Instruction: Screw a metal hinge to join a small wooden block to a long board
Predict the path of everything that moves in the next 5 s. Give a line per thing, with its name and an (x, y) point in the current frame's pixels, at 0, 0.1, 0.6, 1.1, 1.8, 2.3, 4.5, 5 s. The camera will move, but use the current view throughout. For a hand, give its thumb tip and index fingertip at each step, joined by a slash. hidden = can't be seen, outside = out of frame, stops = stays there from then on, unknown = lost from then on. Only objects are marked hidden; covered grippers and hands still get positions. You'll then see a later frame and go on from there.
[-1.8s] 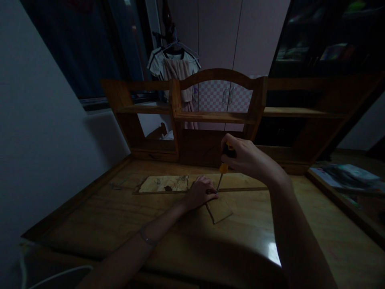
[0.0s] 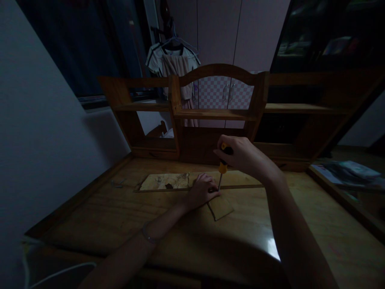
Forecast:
yellow and black screwdriver: (223, 165) (222, 165) (223, 166) (223, 165) (223, 166) (222, 164) hidden (323, 254)
left hand: (222, 195)/(217, 192) (222, 196)/(217, 192) (222, 196)/(218, 192) (222, 194)/(218, 192) (222, 194)/(218, 191) (222, 193)/(218, 191) (216, 199)/(215, 199) (210, 199)/(214, 197)
right hand: (218, 153)/(221, 150) (220, 155)/(219, 149) (220, 156)/(215, 149) (220, 157)/(214, 142) stops

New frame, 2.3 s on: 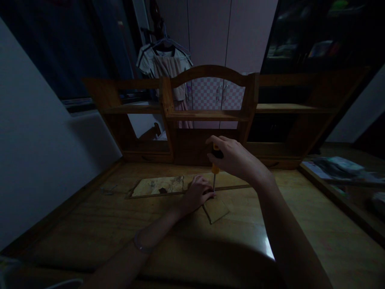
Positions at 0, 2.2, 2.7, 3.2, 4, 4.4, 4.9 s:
yellow and black screwdriver: (215, 166) hidden (314, 250) (299, 242) (292, 242) (273, 243) (157, 243)
left hand: (217, 195)/(213, 193) (211, 202)/(211, 201) (205, 202)/(209, 199) unknown

